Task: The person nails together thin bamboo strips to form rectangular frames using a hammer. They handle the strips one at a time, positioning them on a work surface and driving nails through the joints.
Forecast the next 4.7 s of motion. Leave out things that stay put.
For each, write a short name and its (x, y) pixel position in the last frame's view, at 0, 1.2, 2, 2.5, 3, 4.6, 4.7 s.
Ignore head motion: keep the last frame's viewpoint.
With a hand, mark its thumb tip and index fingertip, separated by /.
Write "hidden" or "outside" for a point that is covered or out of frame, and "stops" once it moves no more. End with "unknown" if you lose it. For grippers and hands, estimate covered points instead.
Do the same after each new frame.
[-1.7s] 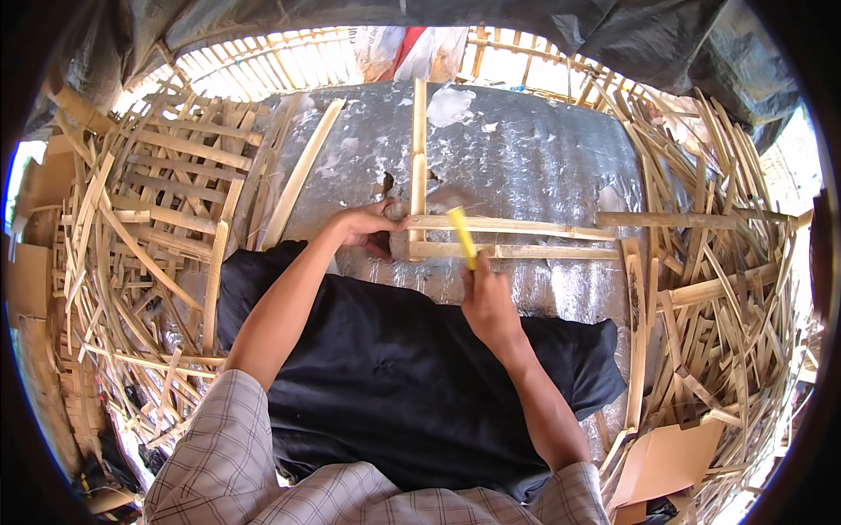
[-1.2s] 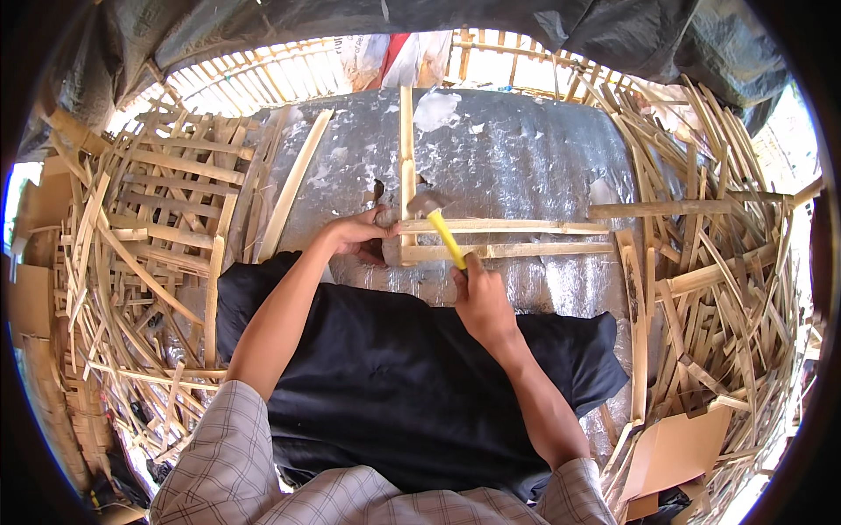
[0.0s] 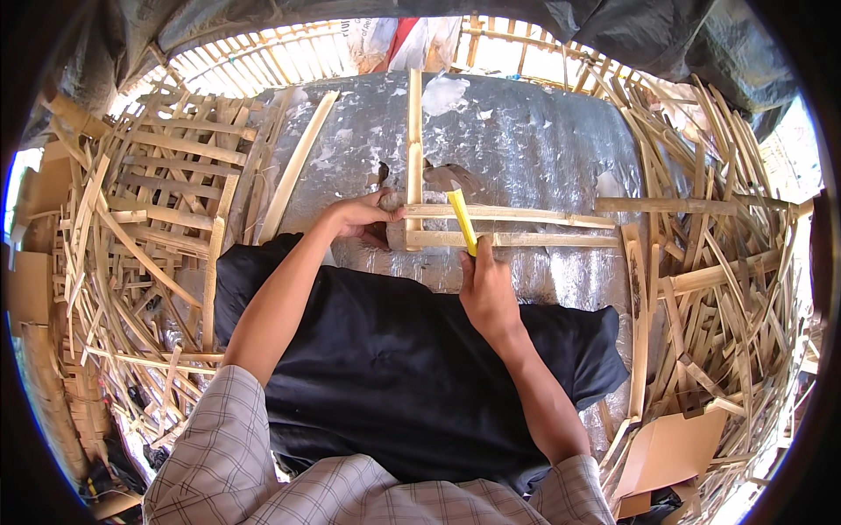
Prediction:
yellow-handled claw hammer: (465, 226) (458, 232) (456, 234) (445, 235) (454, 230) (488, 214) (487, 214)
partial frame of three joined bamboo strips: (435, 217) (437, 215) (439, 217) (437, 215) (435, 216) (438, 187) (436, 185)
left hand: (406, 215)/(389, 195) (407, 214)/(389, 192) (409, 214)/(389, 191) (407, 211)/(387, 191) (405, 217)/(388, 195) (423, 215)/(441, 178) (420, 212)/(437, 175)
right hand: (461, 258)/(474, 254) (462, 266)/(474, 258) (464, 264)/(476, 252) (459, 263)/(470, 254) (462, 263)/(474, 253) (476, 247)/(479, 255) (474, 248)/(478, 256)

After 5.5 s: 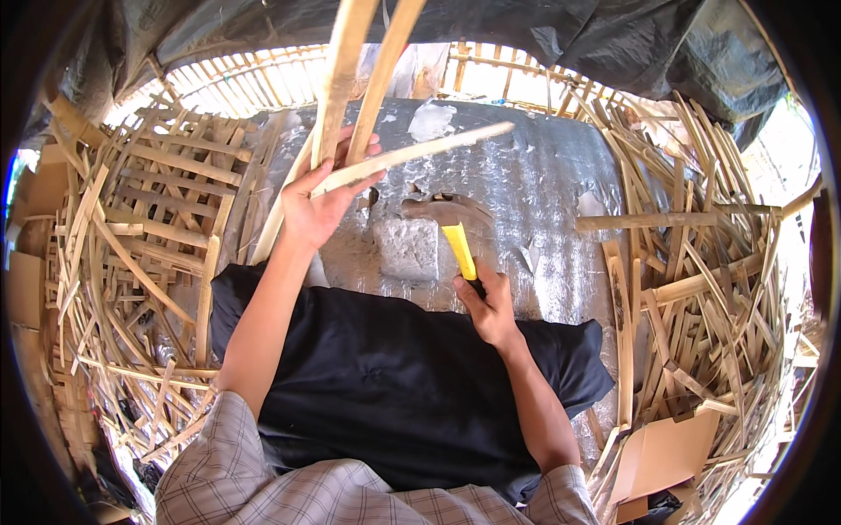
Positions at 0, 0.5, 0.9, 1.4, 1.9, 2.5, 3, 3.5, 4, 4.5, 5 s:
yellow-handled claw hammer: (460, 253) (442, 258) (453, 244) (459, 242) (458, 236) (468, 228) (457, 230) (454, 238) (474, 214) (466, 228) (448, 254)
partial frame of three joined bamboo strips: (357, 160) (407, 180) (408, 209) (408, 227) stops
left hand: (329, 160)/(355, 129) (377, 185)/(393, 176) (387, 202)/(390, 199) (391, 231)/(371, 234) (399, 242)/(407, 208) (392, 250)/(409, 221) (392, 255)/(397, 225) (390, 252)/(404, 226) (396, 252)/(411, 225) (393, 251)/(405, 225) (396, 251)/(397, 230)
right hand: (453, 281)/(468, 285) (447, 285)/(459, 288) (454, 273)/(469, 279) (460, 270)/(474, 276) (460, 260)/(477, 267) (478, 249)/(490, 259) (464, 254)/(472, 261) (470, 246)/(478, 247) (473, 245)/(481, 256) (470, 257)/(479, 261) (462, 268)/(475, 268)

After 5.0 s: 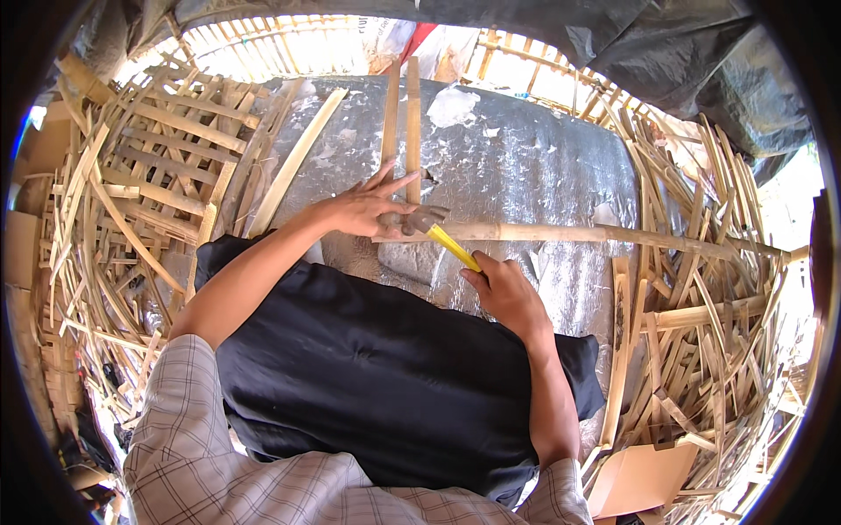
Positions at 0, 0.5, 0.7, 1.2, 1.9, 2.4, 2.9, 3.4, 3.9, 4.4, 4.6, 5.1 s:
yellow-handled claw hammer: (455, 249) (462, 251) (481, 233) (467, 239) (451, 249) (456, 248) (453, 252) (446, 254) (445, 268) (459, 259) (483, 251) (494, 258)
left hand: (399, 237)/(403, 215) (401, 238)/(419, 210) (401, 239)/(410, 212) (395, 241)/(408, 211) (388, 247)/(405, 212) (386, 250)/(416, 211) (388, 250)/(422, 212) (385, 251)/(415, 212) unknown
right hand: (468, 266)/(482, 267) (476, 266)/(488, 259) (478, 258)/(490, 257) (474, 263)/(488, 264) (465, 270)/(479, 272) (472, 267)/(484, 267) (469, 271)/(483, 272) (461, 277)/(475, 275) (457, 286)/(473, 282) (473, 283)/(483, 275) (481, 273)/(491, 273) (485, 277)/(492, 273)

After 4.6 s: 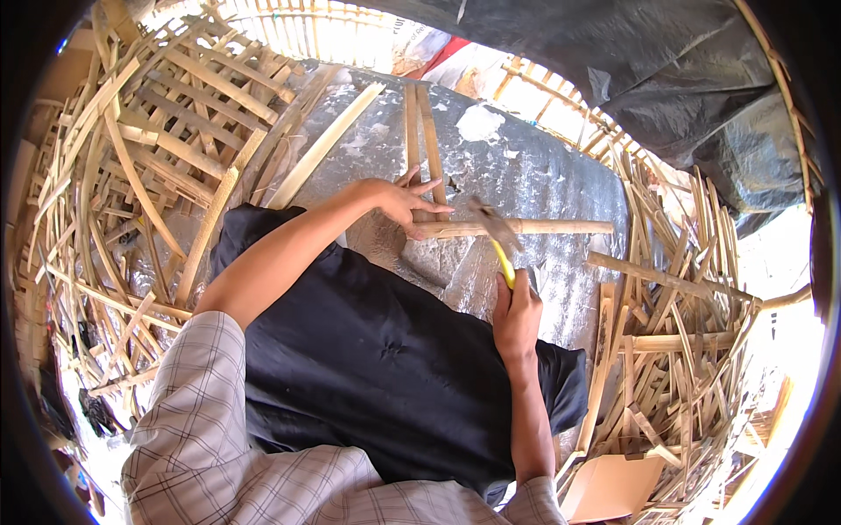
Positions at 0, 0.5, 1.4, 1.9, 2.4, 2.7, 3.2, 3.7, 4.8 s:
yellow-handled claw hammer: (503, 260) (511, 268) (480, 264) (487, 254) (539, 246) (529, 244) (522, 245) (524, 246) (537, 246)
partial frame of three joined bamboo strips: (443, 220) (447, 221) (444, 217) (440, 215) (443, 208) (434, 205) (441, 216) (441, 219) (450, 214)
left hand: (416, 248)/(449, 215) (419, 247)/(452, 216) (415, 243)/(449, 213) (412, 238)/(450, 195) (451, 225)/(434, 183) (449, 198)/(441, 173) (449, 202)/(447, 175) (452, 203)/(454, 171) (486, 244)/(488, 214)
right hand: (499, 279)/(507, 281) (500, 283)/(507, 281) (477, 287)/(486, 284) (486, 274)/(496, 278) (520, 258)/(520, 273) (513, 258)/(510, 272) (508, 262)/(508, 274) (509, 263)/(509, 277) (521, 259)/(517, 270)

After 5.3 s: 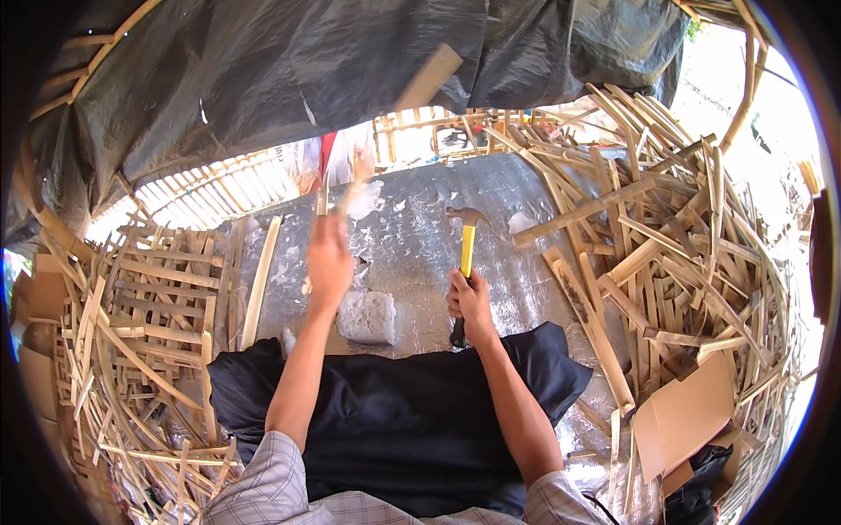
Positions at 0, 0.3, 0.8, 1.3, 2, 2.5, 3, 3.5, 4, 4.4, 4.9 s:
yellow-handled claw hammer: (467, 252) (470, 253) (507, 245) (552, 245) (483, 257) (470, 271) (467, 278) (458, 275) (453, 272) (458, 275) (449, 290)
partial frame of three joined bamboo strips: (340, 223) (311, 235) (396, 262) (397, 287) (397, 287) (398, 301) stops
left hand: (336, 229)/(336, 218) (266, 234)/(275, 225) (357, 261)/(359, 262) (359, 299)/(364, 298) (357, 313)/(368, 293) (353, 323)/(363, 295) (349, 325)/(355, 299) (344, 325)/(350, 300) stops
right hand: (452, 269)/(458, 282) (458, 268)/(464, 282) (491, 256)/(495, 270) (534, 248)/(535, 265) (479, 275)/(483, 284) (473, 289)/(480, 296) (472, 299)/(479, 298) (464, 298)/(470, 288) (460, 292)/(463, 285) (470, 299)/(471, 288) (466, 303)/(464, 292)

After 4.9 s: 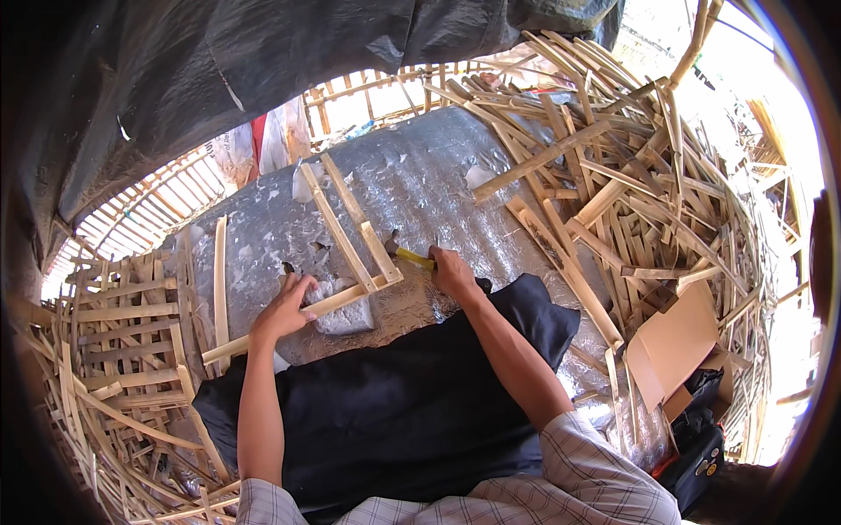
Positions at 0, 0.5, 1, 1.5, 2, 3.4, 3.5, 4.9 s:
single thin bamboo strip: (677, 146) (677, 146) (677, 146) (677, 146) (676, 140) (331, 179) (320, 188) (308, 243)
left hand: (314, 319)/(312, 291) (309, 318)/(310, 290) (306, 319)/(309, 289) (301, 318)/(305, 287) (297, 321)/(300, 289) (303, 254)/(312, 258) (305, 254)/(314, 258) (333, 278)/(319, 273)
right hand: (435, 269)/(431, 258) (430, 266)/(430, 258) (427, 261)/(424, 260) (597, 206)/(592, 202) (674, 178)/(664, 187) (378, 277)/(380, 272) (370, 282)/(371, 277) (345, 314)/(353, 296)

